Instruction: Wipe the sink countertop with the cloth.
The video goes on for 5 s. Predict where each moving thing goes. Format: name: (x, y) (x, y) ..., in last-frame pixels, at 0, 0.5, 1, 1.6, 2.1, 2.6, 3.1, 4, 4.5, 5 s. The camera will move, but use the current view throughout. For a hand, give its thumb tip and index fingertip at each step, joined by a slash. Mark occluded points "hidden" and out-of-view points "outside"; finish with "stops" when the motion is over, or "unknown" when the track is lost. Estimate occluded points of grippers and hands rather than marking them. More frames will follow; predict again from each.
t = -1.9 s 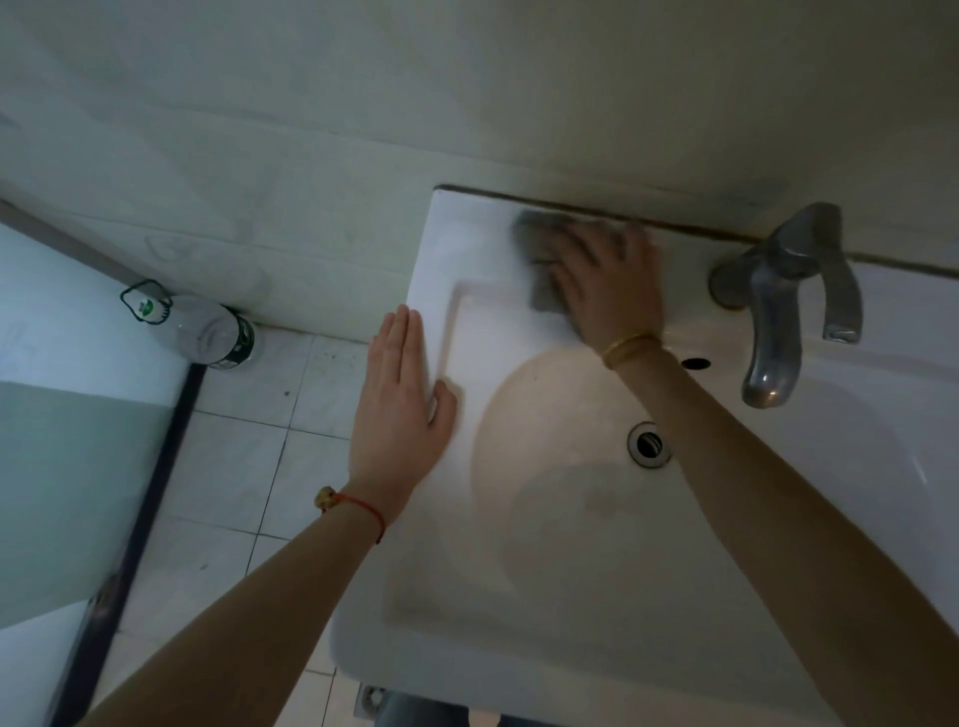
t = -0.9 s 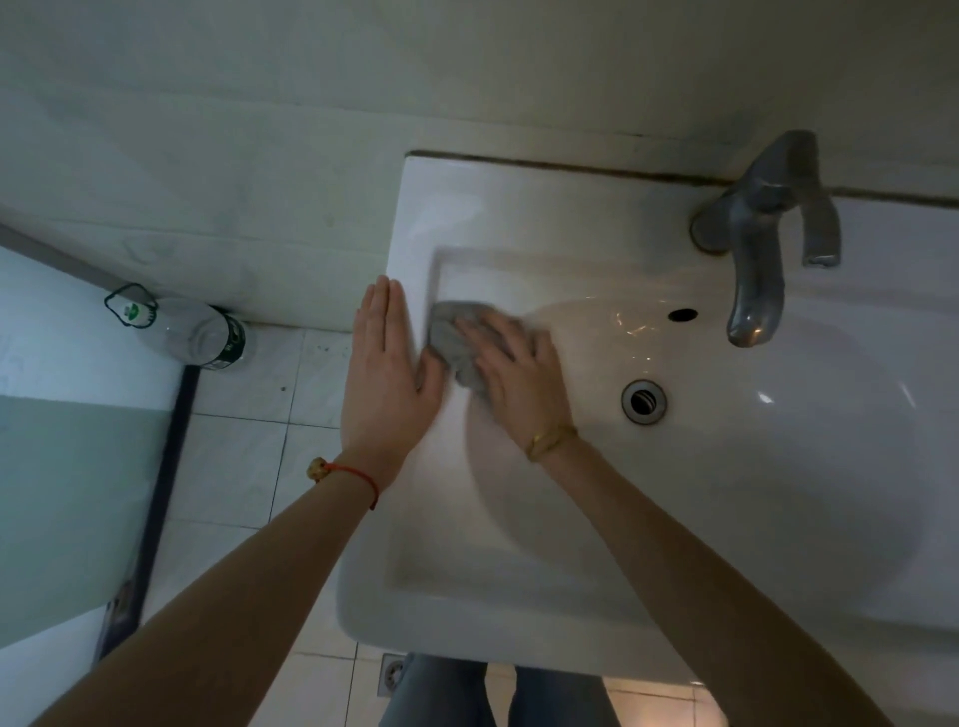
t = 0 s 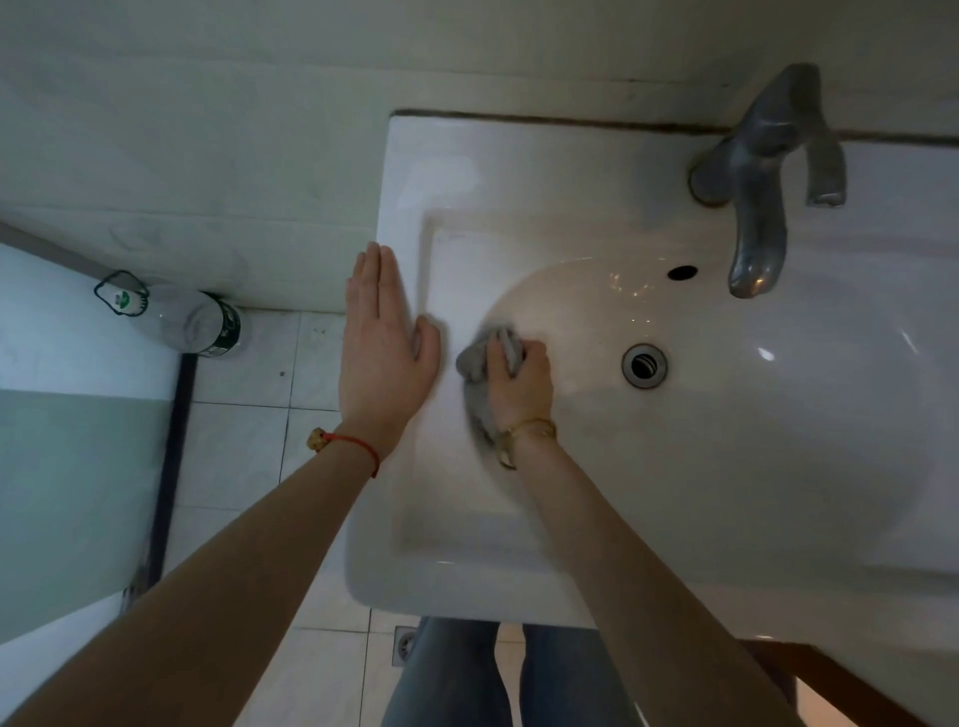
gray cleaning cloth: (484, 367) (492, 333) (469, 445) (559, 528) (623, 533) (748, 555) (814, 568) (796, 560) (904, 563) (762, 339)
left hand: (417, 313)/(378, 253) (418, 313)/(378, 252) (418, 315)/(378, 255) (411, 480)/(404, 403) (412, 480)/(405, 408) (616, 551)/(607, 520) (668, 564)/(653, 561) (660, 560)/(651, 559) (679, 564)/(651, 554) (763, 218)/(748, 216)
right hand: (493, 338)/(505, 344) (496, 321)/(516, 324) (452, 448)/(477, 414) (534, 535)/(550, 505) (597, 532)/(619, 519) (719, 559)/(732, 550) (798, 582)/(798, 555) (771, 575)/(772, 547) (878, 580)/(877, 550) (760, 330)/(760, 328)

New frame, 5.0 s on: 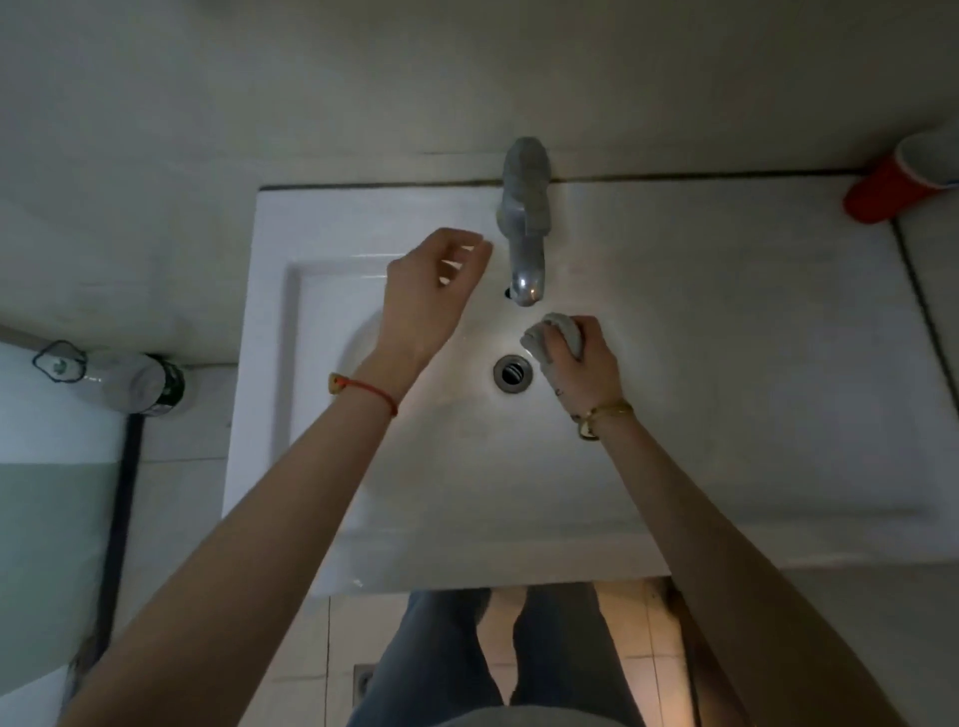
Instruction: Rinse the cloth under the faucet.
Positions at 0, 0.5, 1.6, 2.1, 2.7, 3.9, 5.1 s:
gray cleaning cloth: (551, 336) (547, 326) (509, 338) (501, 324) (522, 342) (535, 344) (526, 349)
left hand: (481, 246)/(481, 245) (540, 233)/(540, 227) (500, 307)/(509, 310) (522, 307)/(510, 315) (501, 323)/(509, 322) (528, 309)/(513, 312) (515, 314)/(510, 310)
right hand: (544, 328)/(553, 327) (542, 317)/(550, 315) (515, 312)/(519, 307) (525, 308)/(510, 329) (544, 310)/(540, 318) (536, 307)/(513, 323) (524, 314)/(499, 324)

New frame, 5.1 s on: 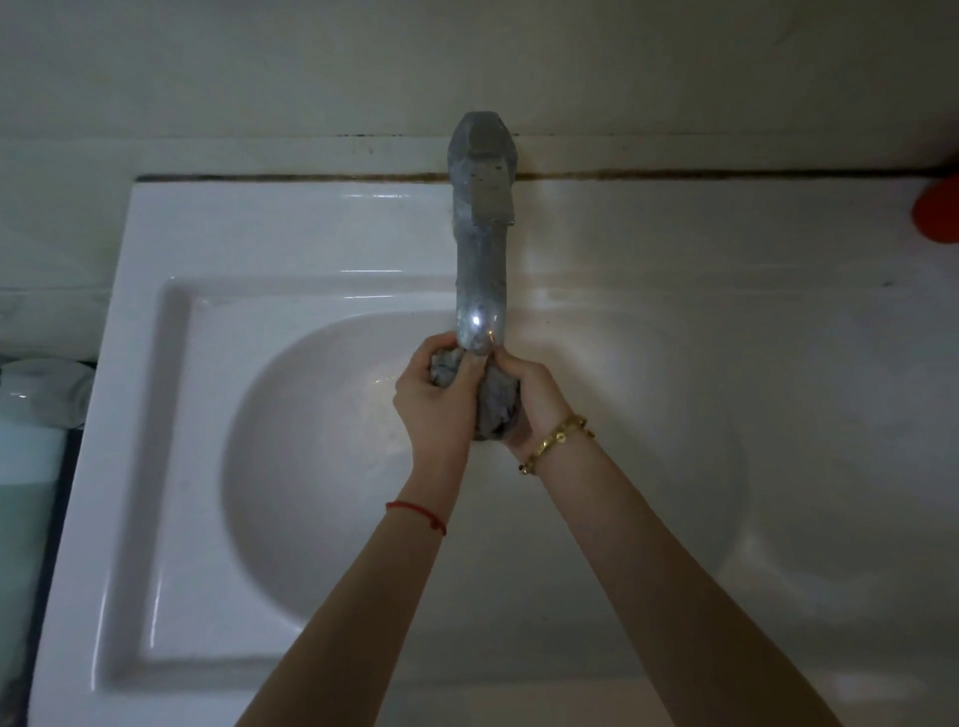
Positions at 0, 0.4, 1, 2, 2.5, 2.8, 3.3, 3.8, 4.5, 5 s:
gray cleaning cloth: (490, 396) (441, 352) (499, 389) (503, 392) (440, 338) (479, 382) (471, 362) (477, 377) (447, 445) (449, 467)
left hand: (475, 351)/(468, 346) (468, 333)/(479, 351) (496, 341)/(469, 331) (494, 352)/(475, 343) (467, 322)/(468, 351) (456, 328)/(461, 337) (501, 327)/(493, 352) (459, 340)/(453, 353) (424, 402)/(411, 410) (382, 361)/(404, 397)
right hand: (488, 350)/(458, 360) (495, 345)/(480, 356) (500, 335)/(466, 355) (498, 344)/(468, 364) (495, 334)/(475, 353) (502, 344)/(487, 382) (493, 326)/(476, 336) (500, 348)/(485, 388) (520, 278)/(513, 196) (584, 334)/(560, 324)

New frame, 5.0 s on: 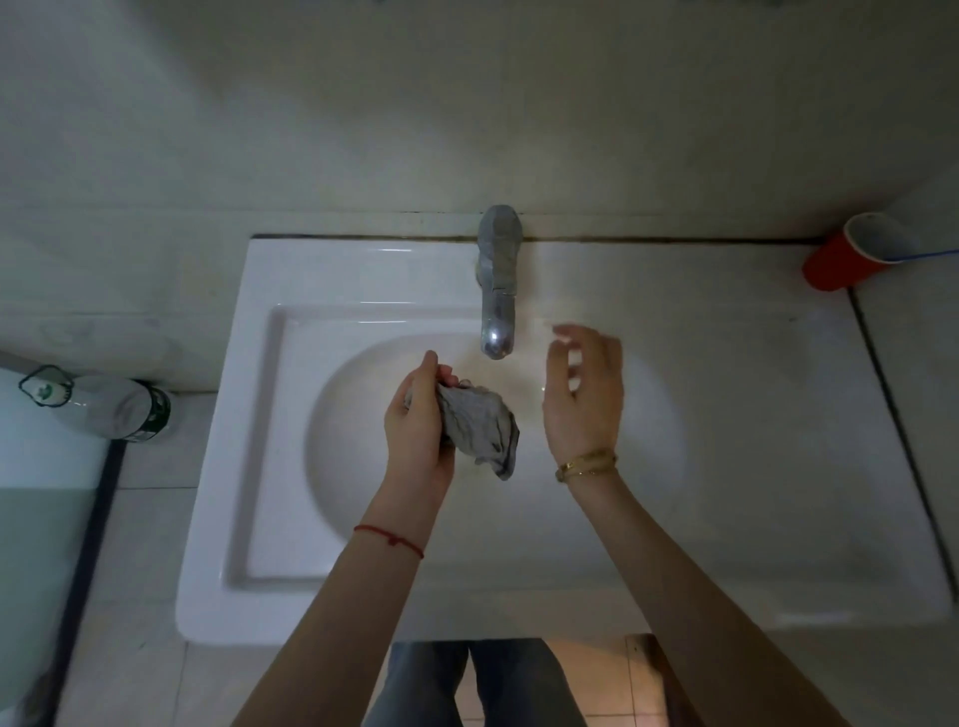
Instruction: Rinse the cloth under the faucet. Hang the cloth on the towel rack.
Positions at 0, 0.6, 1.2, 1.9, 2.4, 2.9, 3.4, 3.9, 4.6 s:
gray cleaning cloth: (477, 424) (493, 410) (476, 400) (456, 388) (469, 420) (470, 449) (484, 452) (498, 490) outside
left hand: (435, 357)/(450, 378) (489, 349)/(491, 404) (444, 401)/(446, 416) (479, 341)/(483, 397) (466, 410)/(454, 411) (470, 438)/(453, 440) (472, 392)/(468, 413) (503, 481)/(486, 479) outside
right hand: (560, 340)/(546, 335) (498, 376)/(474, 400) (491, 406)/(477, 431) (495, 355)/(470, 397) (493, 394)/(483, 432) (491, 413)/(484, 452) (485, 418)/(505, 437) (506, 469)/(508, 447) outside

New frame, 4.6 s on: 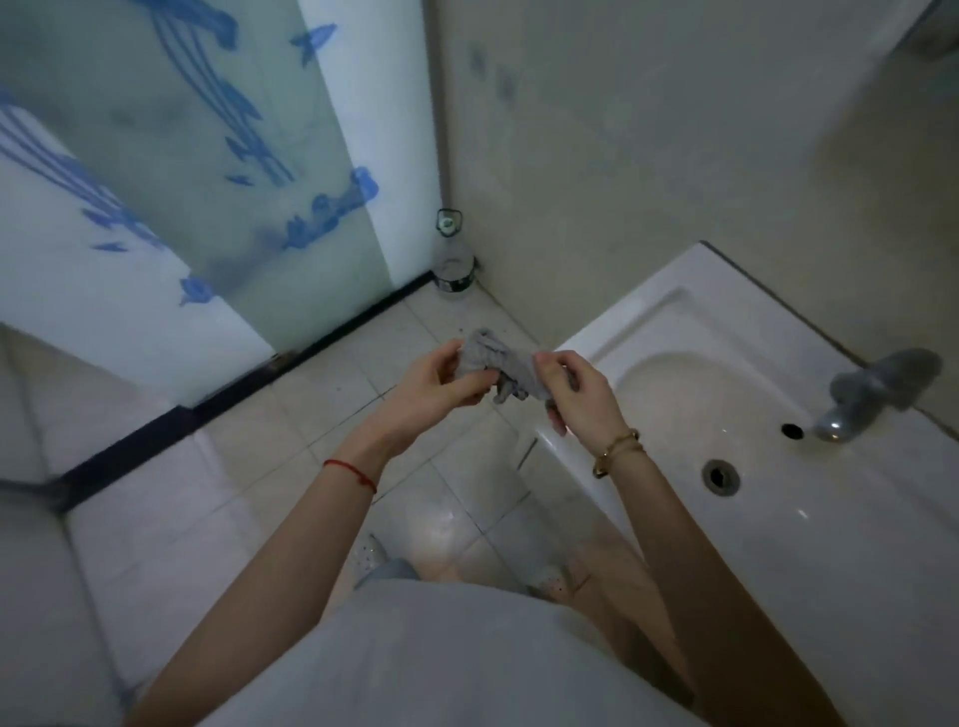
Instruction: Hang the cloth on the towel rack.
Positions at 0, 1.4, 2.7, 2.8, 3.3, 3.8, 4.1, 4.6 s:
gray cleaning cloth: (503, 366) (289, 22) outside outside outside outside outside outside
left hand: (493, 377)/(494, 360) outside outside outside outside outside outside outside
right hand: (534, 351)/(535, 371) (327, 3)/(316, 9) outside outside outside outside outside outside

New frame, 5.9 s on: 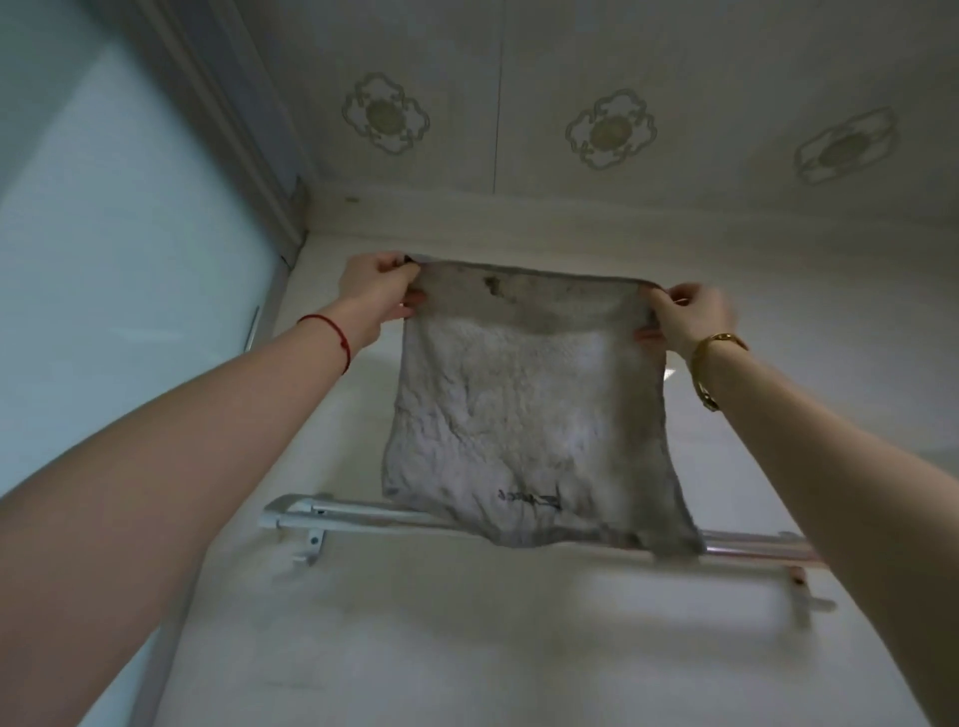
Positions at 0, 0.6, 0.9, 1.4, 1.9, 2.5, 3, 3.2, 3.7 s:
gray cleaning cloth: (535, 402) (545, 431) (558, 470) (567, 645) (557, 626) (547, 622) stops
left hand: (417, 269)/(418, 268) (420, 295)/(425, 295) (426, 319)/(432, 318) (370, 562)/(404, 544) (427, 665)/(407, 607) (388, 660)/(372, 704) (380, 692)/(369, 695) (371, 682)/(359, 693) (366, 687)/(356, 690)
right hand: (642, 290)/(647, 307) (657, 312)/(656, 331) (686, 338)/(697, 356) (773, 609)/(744, 561) (707, 676)/(699, 659) (720, 696)/(702, 705) (714, 714)/outside (717, 716)/outside outside

